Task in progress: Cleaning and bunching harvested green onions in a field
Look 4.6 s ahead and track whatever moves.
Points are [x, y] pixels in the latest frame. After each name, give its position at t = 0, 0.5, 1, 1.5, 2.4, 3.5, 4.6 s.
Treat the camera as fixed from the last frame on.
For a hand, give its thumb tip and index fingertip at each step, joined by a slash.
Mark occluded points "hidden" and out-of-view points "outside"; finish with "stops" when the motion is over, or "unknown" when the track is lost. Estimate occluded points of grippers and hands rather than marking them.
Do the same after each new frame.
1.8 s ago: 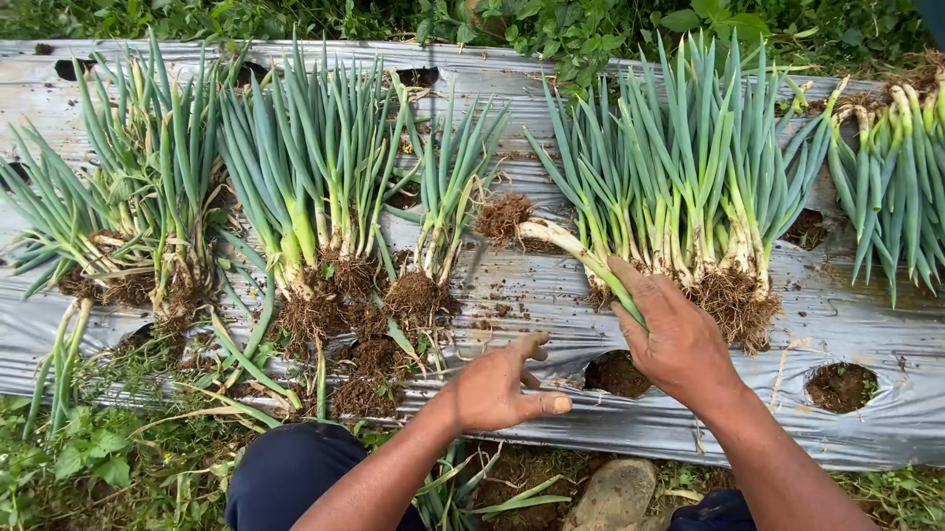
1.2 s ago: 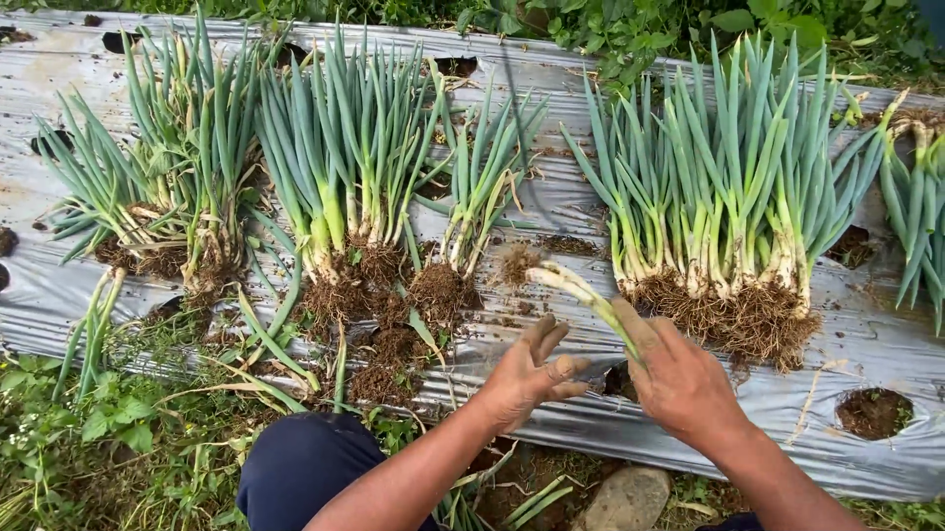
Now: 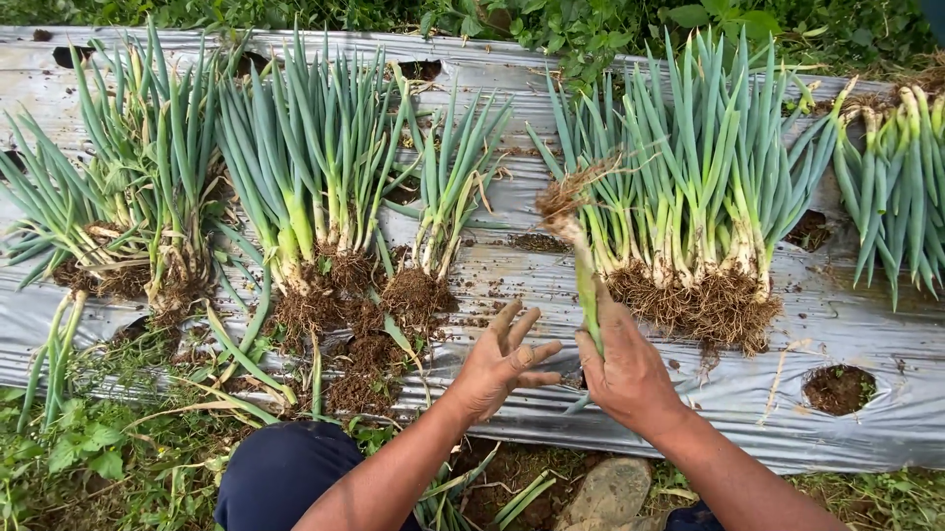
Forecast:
green onion bunch with long leaves: [588, 292] [681, 322] [560, 273] [583, 270] [568, 294] [706, 148] [695, 178]
left hand: [534, 347]/[519, 304] [571, 388]/[560, 335] [554, 349]/[561, 336] [578, 346]/[586, 335] [540, 369]/[551, 361] [726, 190]/[699, 190] [684, 220]/[681, 202]
right hand: [591, 336]/[588, 277] [599, 336]/[570, 316] [646, 303]/[583, 262] [671, 275]/[671, 247] [693, 259]/[726, 270] [743, 241]/[747, 208] [714, 244]/[711, 226]

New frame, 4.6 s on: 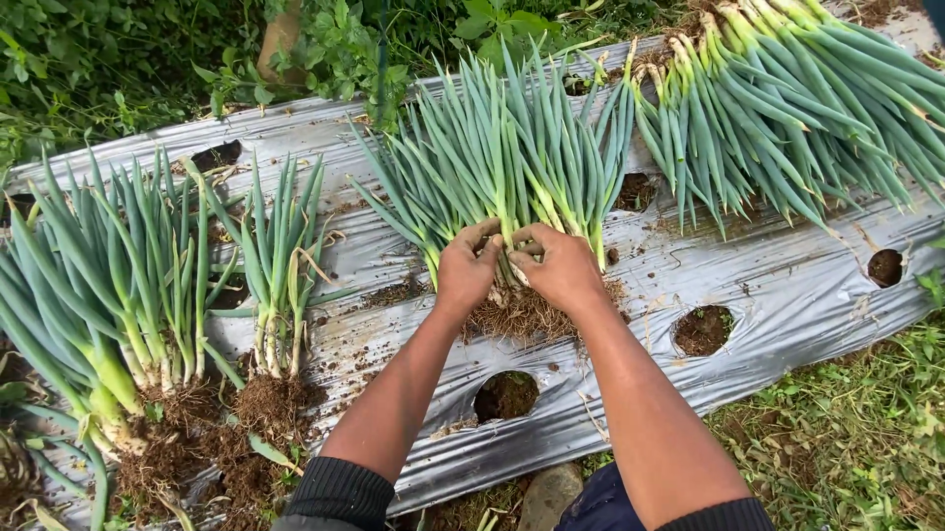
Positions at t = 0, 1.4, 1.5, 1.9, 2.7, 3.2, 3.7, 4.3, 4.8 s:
thick green onion clump with soil-covered roots: [275, 283] [279, 287] [279, 289] [311, 314] [242, 352] [119, 416] [116, 401] [184, 374] [202, 368]
thin green onion: hidden hidden hidden [344, 316] [398, 282] [459, 303] [425, 333] [391, 340] [345, 355]
left hand: [500, 237]/[495, 219] [301, 348]/[266, 340] [303, 352]/[272, 346] [357, 388]/[321, 359] [305, 390]/[320, 392] [213, 409]/[235, 408] [190, 435]/[210, 438] [220, 426]/[214, 412] [351, 424]/[357, 398]
right hand: [521, 260]/[516, 242] [385, 423]/[404, 380] [380, 443]/[393, 404] [369, 395]/[385, 359] [353, 383]/[394, 395] [363, 373]/[365, 361] [417, 443]/[420, 439] [372, 446]/[380, 440] [353, 440]/[361, 432]

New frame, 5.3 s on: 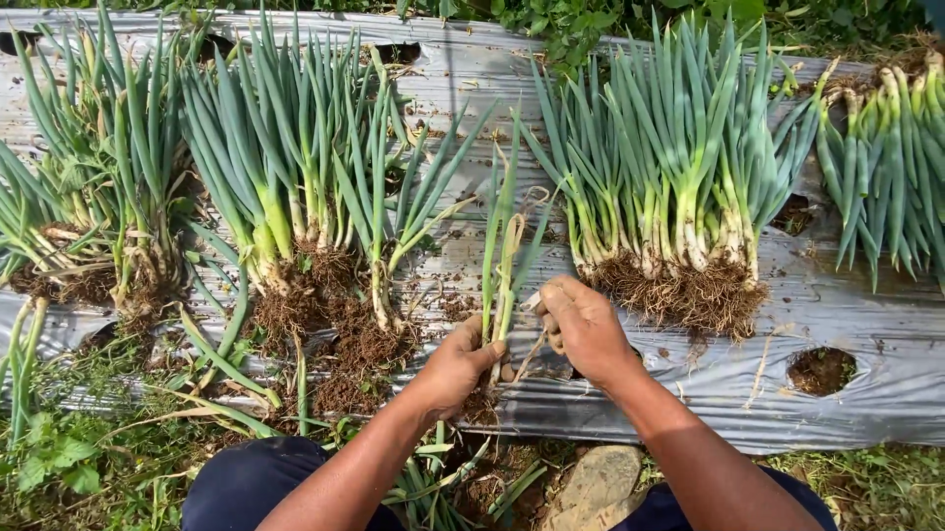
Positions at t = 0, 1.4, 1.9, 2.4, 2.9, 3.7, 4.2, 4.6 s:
thin green onion: [498, 273] [520, 278] [509, 264] [530, 264] [535, 263] [529, 281] [437, 257] [478, 274]
small green onion with yellow leaf tip: hidden hidden hidden hidden hidden hidden [479, 253] [522, 281]
left hand: [509, 344]/[516, 335] [515, 342]/[509, 363] [503, 338]/[516, 350] [509, 329]/[505, 345] [508, 330]/[502, 344] [484, 339]/[489, 351] [426, 323]/[437, 333] [481, 342]/[489, 353]
right hand: [551, 291]/[538, 306] [548, 300]/[561, 277] [558, 281]/[548, 287] [575, 277]/[570, 297] [577, 267]/[579, 292] [575, 287]/[574, 307] [544, 410]/[538, 390] [512, 347]/[518, 335]

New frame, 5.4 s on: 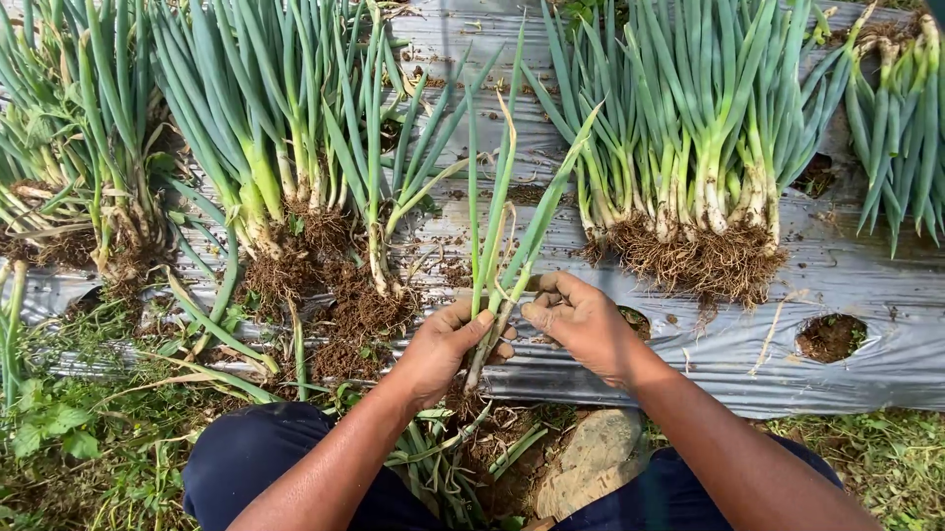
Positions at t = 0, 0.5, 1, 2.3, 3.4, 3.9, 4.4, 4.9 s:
thin green onion: [487, 243] [389, 218] [256, 207] [489, 252] [443, 224] [432, 223] [492, 237] [532, 242]
small green onion with yellow leaf tip: [524, 263] [582, 260] [623, 240] [551, 244] [874, 394] hidden hidden hidden
left hand: [497, 313]/[511, 320] [435, 270]/[453, 265] [324, 249]/[344, 233] [514, 329]/[509, 336] [456, 289]/[473, 300] [460, 285]/[479, 255] [491, 319]/[499, 320] [500, 314]/[506, 332]
right hand: [527, 314]/[531, 299] [562, 276]/[554, 277] [612, 246]/[605, 247] [515, 308]/[510, 293] [864, 389]/[849, 383] [638, 308]/[632, 280] [518, 286]/[501, 274] [537, 283]/[538, 292]

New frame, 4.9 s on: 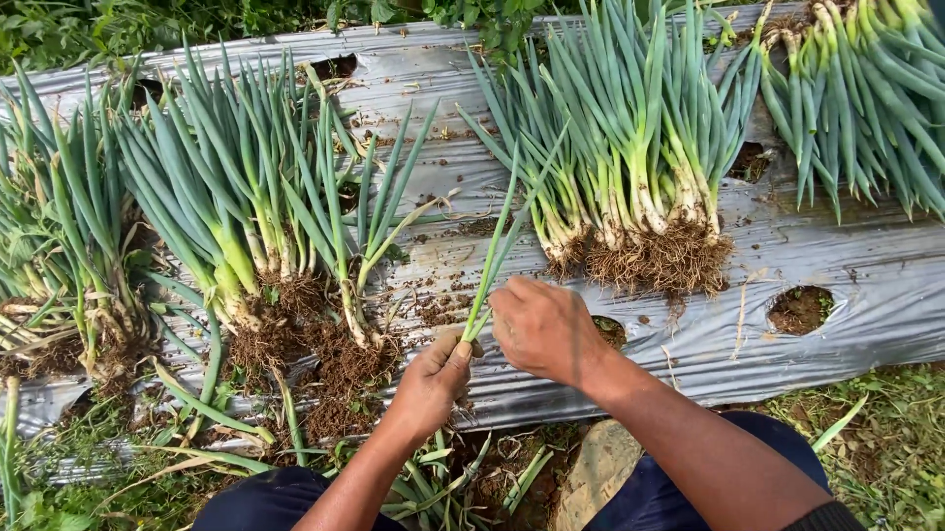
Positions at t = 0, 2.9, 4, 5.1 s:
thick green onion clump with soil-covered roots: [349, 254] [349, 254] [424, 250] [470, 276]
left hand: [470, 346]/[480, 362] outside/[463, 501] [429, 291]/[440, 294] [319, 336]/[357, 306]
right hand: [500, 310]/[503, 319] [363, 304]/[380, 287] [433, 360]/[435, 344] [449, 372]/[462, 370]

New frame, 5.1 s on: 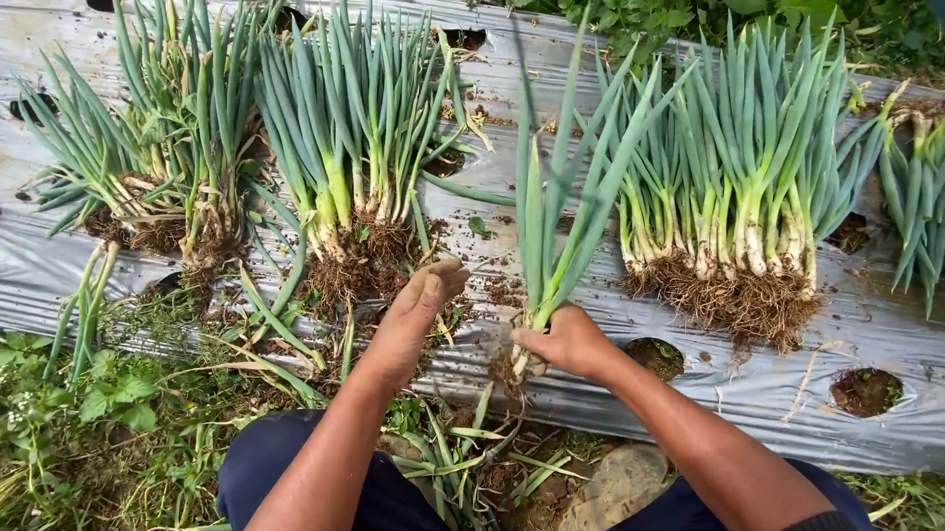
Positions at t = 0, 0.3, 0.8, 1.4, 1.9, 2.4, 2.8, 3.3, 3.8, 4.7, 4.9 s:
thick green onion clump with soil-covered roots: [546, 265] [550, 265] [545, 259] [475, 257] [489, 248] [494, 261] [493, 264] [514, 269] [493, 264] [490, 269] [484, 261]
left hand: [432, 274]/[456, 260] [455, 278]/[472, 267] [486, 289]/[497, 277] [495, 301]/[500, 290] [484, 297]/[500, 291] [502, 314]/[506, 319] [500, 312]/[502, 325] [513, 315]/[516, 335] [493, 310]/[508, 312] [490, 314]/[501, 312] [478, 302]/[495, 300]
right hand: [514, 347]/[523, 350] [522, 338]/[544, 353] [518, 334]/[549, 348] [505, 328]/[507, 318] [541, 290]/[536, 297] [520, 311]/[534, 276] [512, 319]/[526, 299] [521, 327]/[518, 318] [531, 375]/[530, 373] [624, 260]/[617, 268] [570, 382]/[572, 353]

